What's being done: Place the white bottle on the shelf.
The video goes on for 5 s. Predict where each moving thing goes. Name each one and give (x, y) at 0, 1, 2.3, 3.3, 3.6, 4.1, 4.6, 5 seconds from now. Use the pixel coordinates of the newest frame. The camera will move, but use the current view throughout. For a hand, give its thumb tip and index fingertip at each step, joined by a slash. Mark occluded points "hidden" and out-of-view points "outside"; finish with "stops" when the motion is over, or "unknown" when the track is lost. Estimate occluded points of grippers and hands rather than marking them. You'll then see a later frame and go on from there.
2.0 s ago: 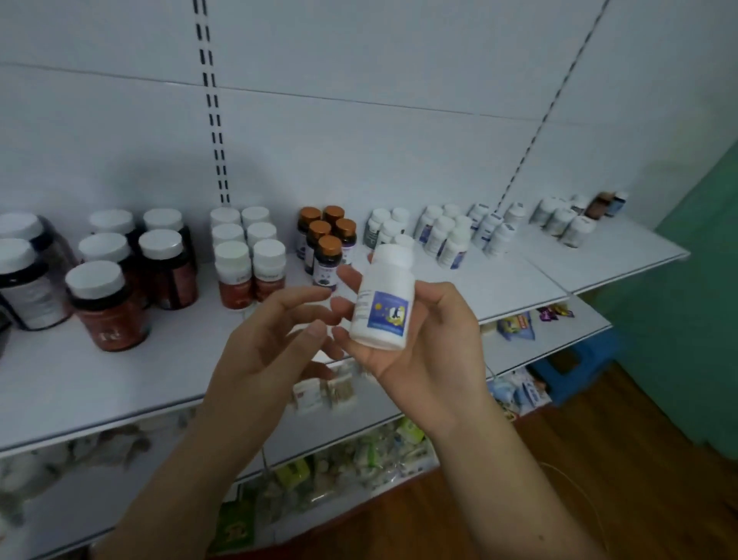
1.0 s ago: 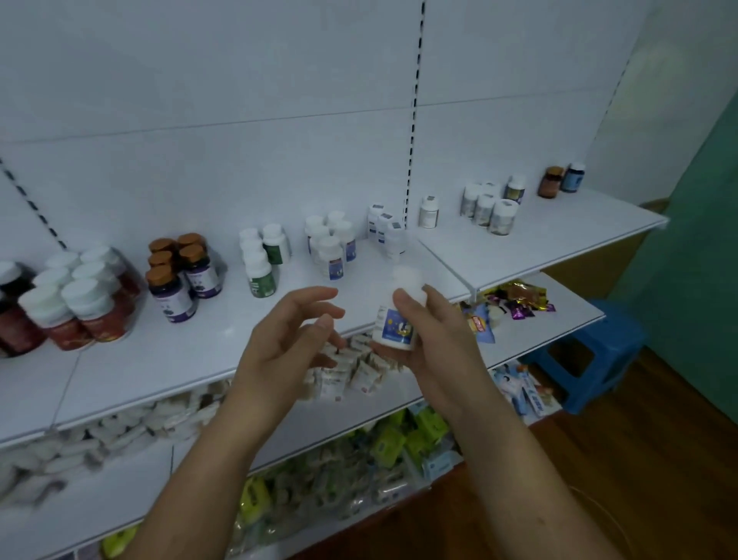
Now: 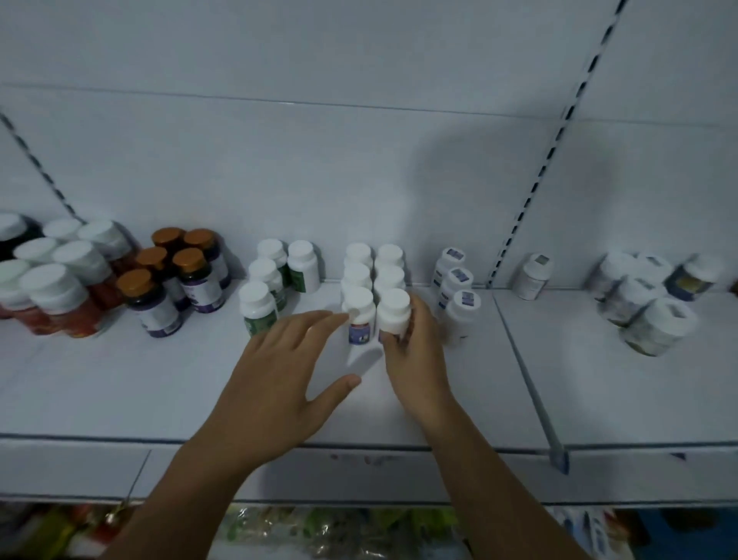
left hand: (356, 374)/(343, 314) outside outside outside outside outside outside unknown
right hand: (383, 331)/(400, 293) outside outside outside outside outside unknown

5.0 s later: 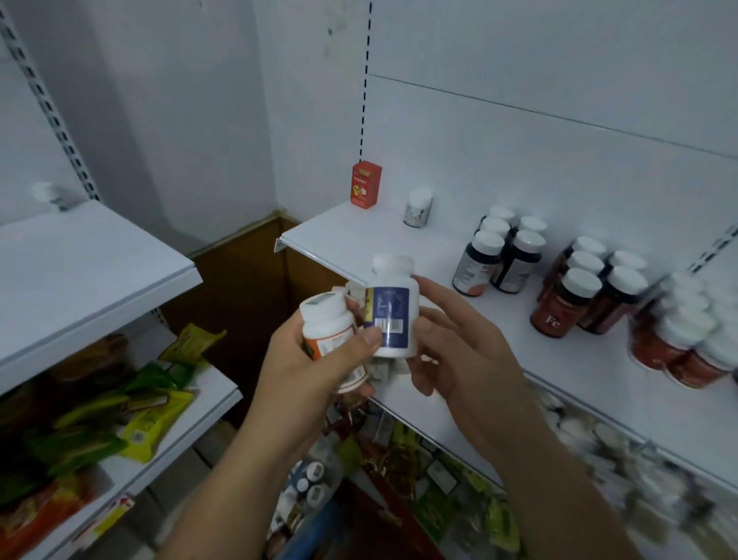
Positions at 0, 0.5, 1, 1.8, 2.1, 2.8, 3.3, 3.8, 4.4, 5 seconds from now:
white bottle with orange and green label: (333, 341) (630, 439) outside outside outside hidden hidden outside outside outside
white bottle with dark blue and yellow label: (391, 306) outside outside outside hidden hidden hidden hidden hidden hidden
left hand: (381, 336)/(364, 312) (688, 446)/(624, 390) outside outside outside unknown
right hand: (413, 325)/(405, 285) (712, 412)/(638, 400) outside outside unknown

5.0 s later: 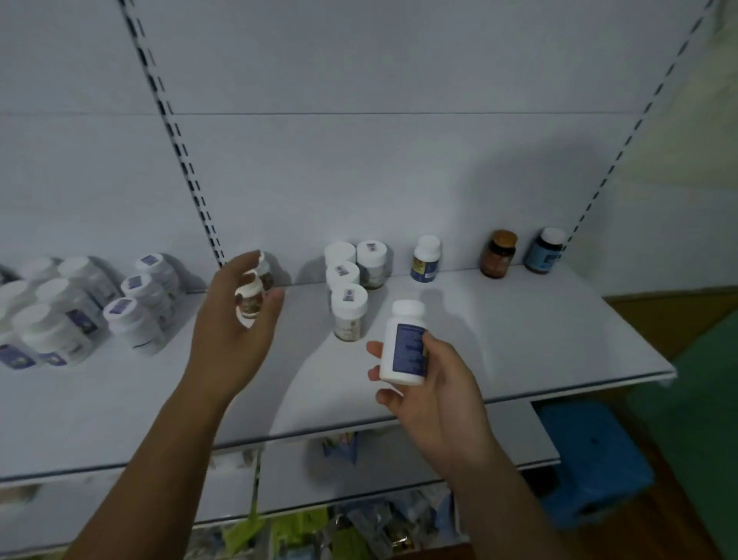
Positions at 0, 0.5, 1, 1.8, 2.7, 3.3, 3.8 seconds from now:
white bottle with dark blue and yellow label: (405, 343) (453, 305) (437, 277) (443, 277) hidden hidden hidden
left hand: (276, 289)/(257, 256) (383, 343)/(366, 293) (381, 351)/(361, 299) (327, 370)/(292, 310) unknown
right hand: (416, 336)/(382, 332) (432, 311)/(439, 295) (416, 298)/(440, 270) (352, 365)/(365, 308) unknown

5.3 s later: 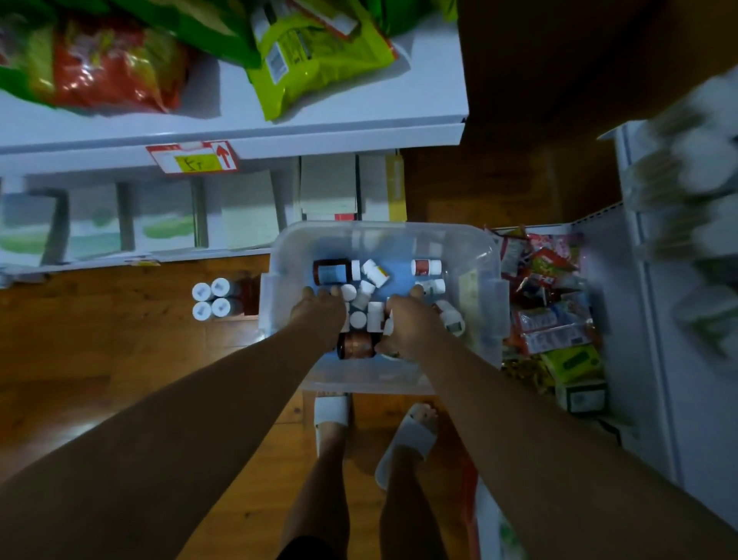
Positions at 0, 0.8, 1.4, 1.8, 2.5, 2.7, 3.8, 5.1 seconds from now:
brown bottle with orange cap: (359, 344) (355, 206) hidden hidden hidden hidden hidden hidden
left hand: (329, 332)/(327, 287) (377, 180)/(371, 150) unknown
right hand: (374, 355)/(389, 318) (401, 213)/(437, 166) unknown

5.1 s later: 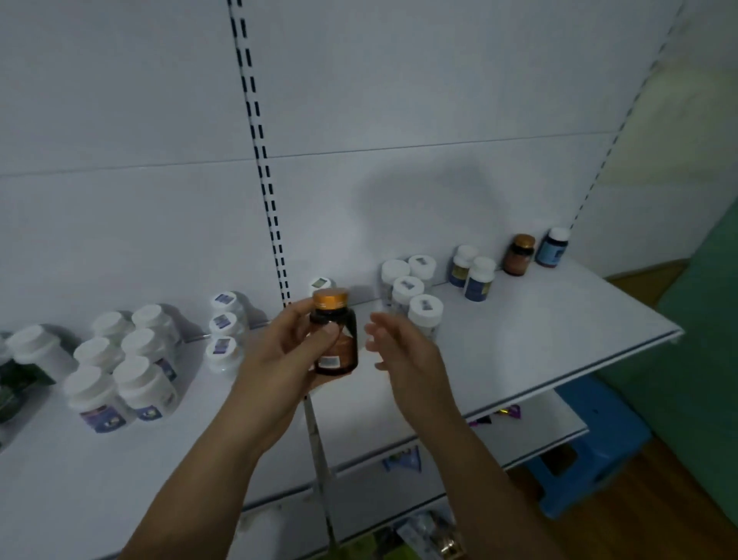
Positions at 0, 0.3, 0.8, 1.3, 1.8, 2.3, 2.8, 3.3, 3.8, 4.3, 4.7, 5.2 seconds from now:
brown bottle with orange cap: (333, 333) (484, 323) (609, 318) (550, 279) (529, 268) stops
left hand: (332, 329)/(334, 300) (477, 326)/(491, 293) (603, 344)/(569, 289) (592, 306)/(564, 270) (563, 290)/(537, 269) (562, 290)/(529, 270) (510, 509)/(421, 485) unknown
right hand: (375, 329)/(371, 313) (468, 349)/(490, 299) (590, 332)/(619, 300) (545, 291)/(552, 268) (527, 279)/(534, 267) (564, 288)/(562, 266) (542, 495)/(466, 430) unknown

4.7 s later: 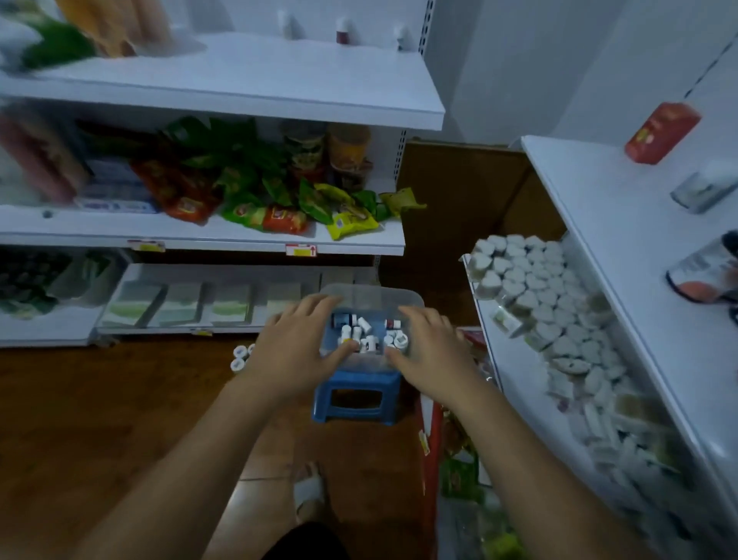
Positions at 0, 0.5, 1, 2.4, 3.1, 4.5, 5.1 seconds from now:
left hand: (358, 339)/(340, 293) (349, 318)/(346, 301) (388, 360)/(401, 348) (465, 125)/(495, 121) unknown
right hand: (385, 346)/(401, 303) (405, 323)/(409, 308) (396, 342)/(394, 342) (540, 143)/(513, 141) unknown

